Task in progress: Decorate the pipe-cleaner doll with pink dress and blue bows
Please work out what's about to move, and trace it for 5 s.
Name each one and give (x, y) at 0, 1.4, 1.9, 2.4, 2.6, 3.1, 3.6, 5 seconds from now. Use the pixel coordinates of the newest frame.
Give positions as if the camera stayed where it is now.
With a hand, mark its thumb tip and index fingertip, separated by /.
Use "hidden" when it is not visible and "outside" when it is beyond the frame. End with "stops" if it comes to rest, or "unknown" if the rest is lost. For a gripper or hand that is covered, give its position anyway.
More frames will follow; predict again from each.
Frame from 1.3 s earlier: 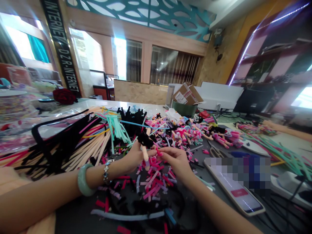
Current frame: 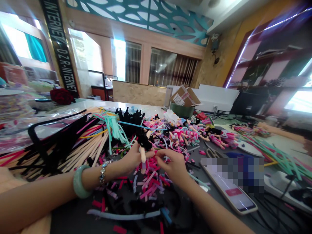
left hand: (158, 153)/(152, 150) (157, 158)/(154, 155) (159, 158)/(156, 156) (153, 161)/(151, 159) (154, 161)/(152, 159) (155, 155)/(153, 155) (156, 155)/(152, 154) (156, 157)/(152, 154)

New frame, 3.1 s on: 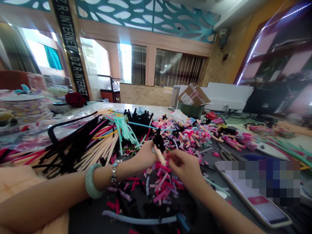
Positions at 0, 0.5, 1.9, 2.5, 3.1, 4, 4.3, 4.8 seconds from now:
pipe-cleaner doll with black hair and pink dress: (158, 147) (156, 147) (155, 147) (153, 144) (152, 147) stops
right hand: (170, 160)/(167, 160) (170, 156)/(171, 160) (169, 158)/(167, 159) (169, 155)/(167, 156) (170, 155)/(170, 154) (168, 156)/(168, 153) (169, 156)/(167, 153) (168, 158)/(167, 156)

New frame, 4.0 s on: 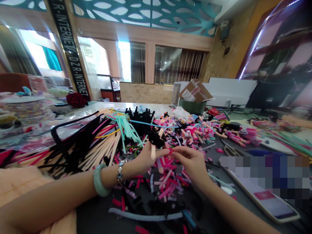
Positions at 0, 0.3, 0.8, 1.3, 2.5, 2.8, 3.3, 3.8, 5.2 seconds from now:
pipe-cleaner doll with black hair and pink dress: (155, 144) (155, 144) (156, 145) (158, 146) (157, 137) (158, 136) (160, 142) (160, 152) hidden
small hot-pink pipe-cleaner piece: (170, 150) (170, 151) (170, 153) (169, 154) (171, 153) (177, 147) (180, 146) (181, 146) (171, 156)
left hand: (171, 151)/(167, 148) (171, 151)/(168, 148) (170, 153)/(168, 150) (173, 157)/(170, 154) (168, 146)/(163, 144) (160, 145)/(160, 143) (161, 153)/(162, 143) (162, 163)/(164, 143) (171, 156)/(174, 154)
right hand: (172, 153)/(171, 151) (172, 153)/(170, 150) (171, 155)/(170, 153) (170, 158)/(172, 156) (171, 152)/(174, 154) (176, 146)/(180, 149) (180, 144)/(182, 148) (181, 143)/(184, 148) (174, 155)/(178, 156)

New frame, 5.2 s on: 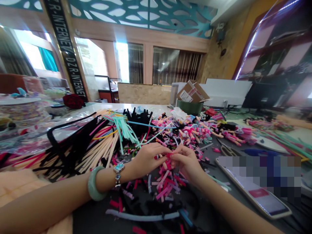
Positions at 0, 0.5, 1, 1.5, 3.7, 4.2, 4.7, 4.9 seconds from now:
small hot-pink pipe-cleaner piece: (169, 156) (168, 156) (168, 158) (170, 163) (169, 161) (170, 162) (171, 163) (172, 164)
blue hot glue gun: (263, 155) (263, 155) (263, 155) (263, 155) (278, 147) (225, 163) (215, 174) (213, 178)
left hand: (168, 156)/(171, 154) (168, 157)/(168, 156) (168, 159)/(167, 159) (170, 164)/(169, 164) (170, 163)/(167, 161) (171, 162)/(169, 161) (173, 165)/(169, 164) (173, 166)/(170, 165)
right hand: (171, 155)/(175, 156) (169, 156)/(174, 156) (188, 159)/(196, 158) (270, 171)/(300, 182) (255, 152)/(257, 155) (215, 171)/(215, 170) (210, 182)/(214, 185) (208, 185)/(211, 185)

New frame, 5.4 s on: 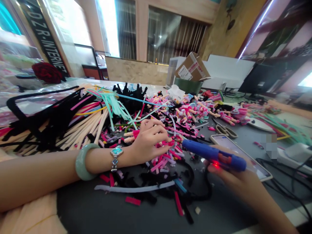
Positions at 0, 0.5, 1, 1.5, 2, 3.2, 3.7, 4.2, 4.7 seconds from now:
blue hot glue gun: (215, 155) (214, 156) (212, 156) (212, 156) (212, 156) (208, 154) (210, 154) stops

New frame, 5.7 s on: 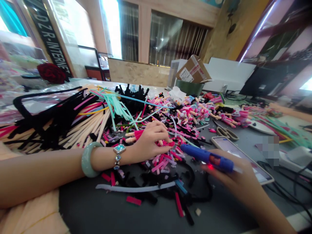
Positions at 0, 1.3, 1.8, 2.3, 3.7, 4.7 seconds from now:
small hot-pink pipe-cleaner piece: (171, 144) (170, 144) (170, 144) (170, 144) (176, 155) (175, 158)
blue hot glue gun: (208, 157) hidden hidden (258, 132) stops
left hand: (172, 146)/(170, 145) (173, 146)/(169, 145) (172, 146)/(169, 145) (173, 146)/(167, 146) (175, 157)/(173, 157) (176, 159)/(172, 159)

